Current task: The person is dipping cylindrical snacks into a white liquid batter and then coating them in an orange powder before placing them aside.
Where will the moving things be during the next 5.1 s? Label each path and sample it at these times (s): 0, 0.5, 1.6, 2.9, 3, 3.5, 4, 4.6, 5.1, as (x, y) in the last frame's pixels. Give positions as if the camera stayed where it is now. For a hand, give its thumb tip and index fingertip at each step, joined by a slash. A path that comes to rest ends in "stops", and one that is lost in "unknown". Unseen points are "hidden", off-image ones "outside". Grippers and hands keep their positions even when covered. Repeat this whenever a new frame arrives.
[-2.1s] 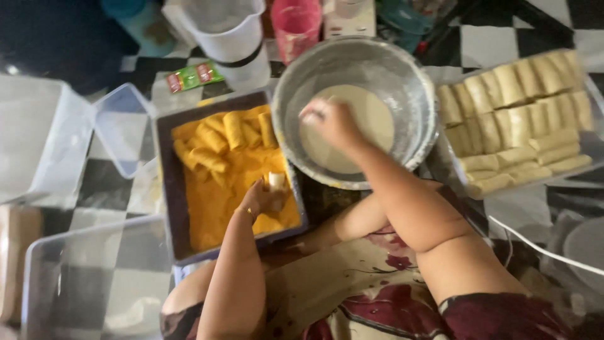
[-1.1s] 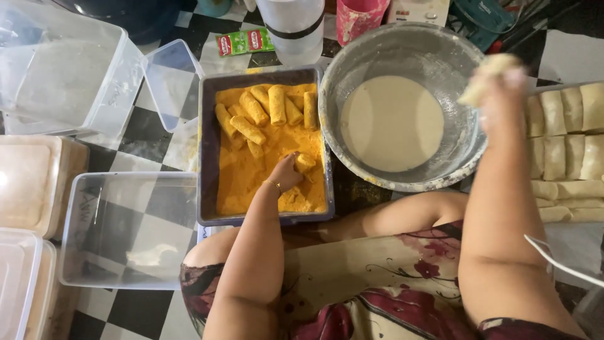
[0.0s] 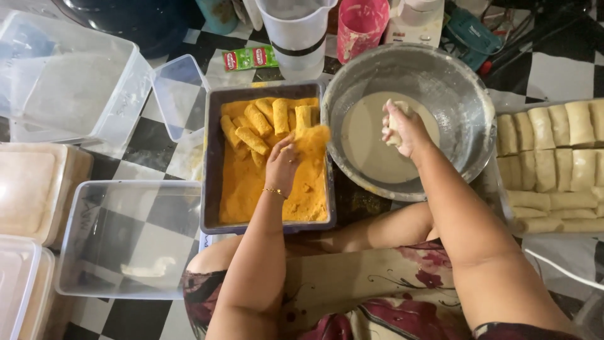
cylindrical snack roll: (394, 125) (309, 186) (294, 172) (243, 182) stops
cylindrical snack roll: hidden hidden hidden hidden hidden (288, 146) (296, 187) (291, 145) (283, 169)
left hand: (292, 145)/(291, 138) (284, 160)/(285, 177) (303, 186)/(290, 176) (310, 183)/(297, 178) (311, 181)/(297, 172) (282, 141)/(282, 135) (306, 190)/(301, 181) (296, 156)/(295, 139) (308, 189)/(297, 180)
right hand: (387, 103)/(387, 109) (313, 168)/(311, 166) (394, 125)/(392, 120) (389, 128)/(387, 122) (390, 128)/(388, 124) (391, 131)/(389, 125) (391, 132)/(389, 126) (388, 133)/(387, 127) (392, 120)/(393, 115)

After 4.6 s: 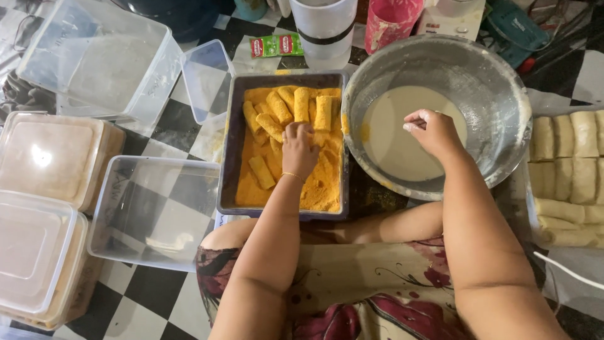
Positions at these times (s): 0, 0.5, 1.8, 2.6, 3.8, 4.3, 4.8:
purple plastic sieve: hidden hidden outside (268, 158) (366, 106) (372, 104) (378, 103)
cylindrical snack roll: (261, 172) (261, 172) (261, 172) (261, 172) (261, 172) (256, 161) (262, 115)
cylindrical snack roll: (310, 138) (299, 163) (297, 148) hidden (272, 121) (273, 83) (273, 83)
left hand: (313, 149)/(312, 132) (323, 183)/(313, 173) (320, 163)/(309, 149) (301, 187)/(302, 186) (275, 136)/(282, 125) (267, 154)/(269, 150) (258, 116)/(242, 117)
right hand: (409, 130)/(408, 124) (413, 117)/(414, 112) outside (298, 152)/(277, 142) (387, 128)/(399, 105) (397, 123)/(411, 102) (403, 125)/(416, 103)

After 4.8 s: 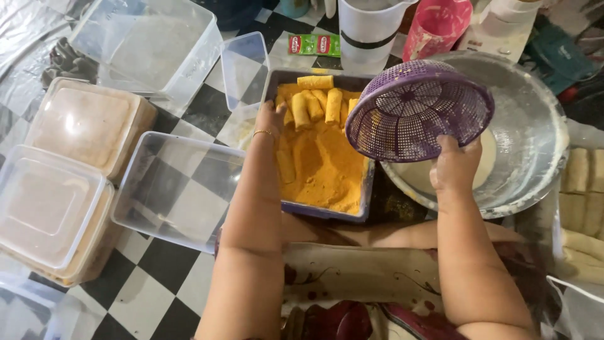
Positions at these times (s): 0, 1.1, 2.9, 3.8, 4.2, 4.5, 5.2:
purple plastic sieve: (419, 111) (410, 119) (321, 145) (326, 150) (328, 156) (328, 153) (341, 134)
left hand: (289, 110)/(272, 109) (314, 147)/(314, 148) (313, 146)/(298, 123) (320, 165)/(320, 161) (310, 162)/(312, 162) (317, 146)/(316, 143) (286, 118)/(283, 119)
right hand: (442, 136)/(458, 116) (438, 140)/(455, 117) (353, 155)/(324, 134) (345, 169)/(353, 163) (345, 170)/(354, 164) (353, 166)/(361, 151) (364, 157)/(375, 141)

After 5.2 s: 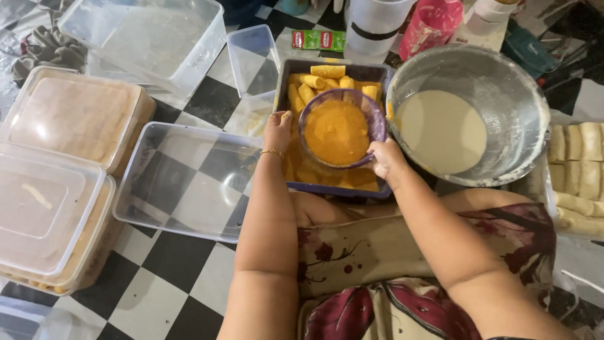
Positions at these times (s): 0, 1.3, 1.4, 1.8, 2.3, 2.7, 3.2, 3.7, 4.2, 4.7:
purple plastic sieve: (342, 128) (341, 116) (337, 129) (344, 123) (331, 133) (344, 126) (341, 131) (340, 123) (332, 131) (344, 100)
left hand: (291, 112)/(286, 114) (288, 110)/(287, 117) (289, 109)/(287, 117) (284, 123)/(287, 111) (317, 130)/(325, 118) (312, 124)/(310, 94) (303, 103)/(287, 89) (296, 103)/(288, 100) (281, 99)/(285, 95) (265, 103)/(275, 101)
right hand: (366, 149)/(372, 136) (372, 135)/(374, 118) (371, 136)/(372, 120) (378, 135)/(380, 116) (360, 147)/(360, 135) (370, 141)/(374, 124) (371, 139)/(374, 122) (367, 139)/(368, 126) (362, 132)/(360, 130) (375, 102)/(370, 104)

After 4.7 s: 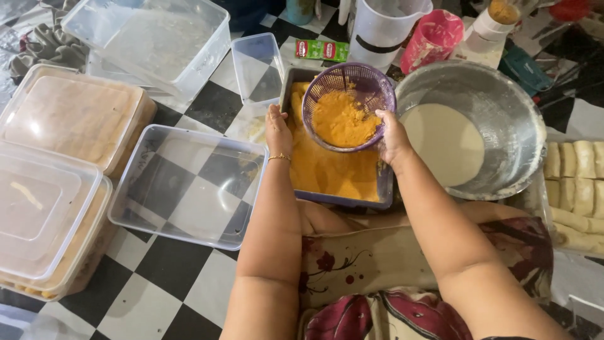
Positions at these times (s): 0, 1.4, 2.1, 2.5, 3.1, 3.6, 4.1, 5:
purple plastic sieve: (348, 107) (350, 120) (346, 124) (346, 120) (347, 121) (344, 126) (348, 122) outside
left hand: (271, 108)/(280, 106) (278, 106)/(284, 110) (279, 106)/(287, 113) (278, 105)/(286, 112) (278, 106)/(286, 111) (279, 106)/(290, 114) (280, 104)/(291, 112) (293, 123)/(298, 132)
right hand: (379, 109)/(374, 111) (373, 116)/(376, 110) (381, 118)/(377, 118) (383, 117)/(375, 117) (373, 117)/(377, 109) (366, 113)/(374, 98) (366, 112)/(374, 100) outside

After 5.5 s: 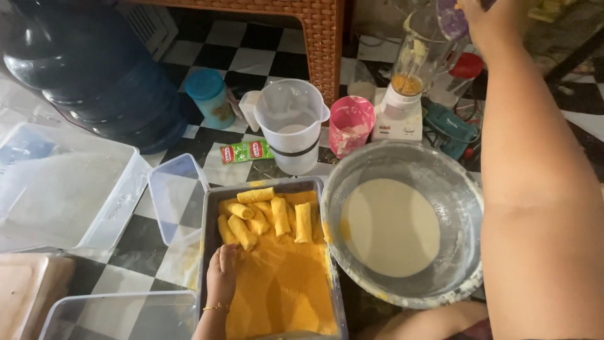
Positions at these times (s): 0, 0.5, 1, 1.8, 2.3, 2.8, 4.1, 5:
purple plastic sieve: (459, 15) (439, 16) (439, 10) hidden hidden hidden hidden hidden
handful of pale snack rolls: hidden hidden hidden hidden (546, 230) (532, 231) (549, 238) (362, 210)
left hand: (225, 250)/(236, 248) (227, 248)/(237, 248) (232, 246)/(241, 247) (239, 243)/(235, 249) (231, 256)/(225, 257) (262, 273)/(255, 264) (265, 272)/(260, 266) (270, 268)/(266, 261)
right hand: outside (438, 25)/outside outside (511, 93)/(484, 103) (545, 215)/(559, 213) (499, 230)/(528, 223) (533, 250)/(550, 227) (363, 230)/(354, 210)

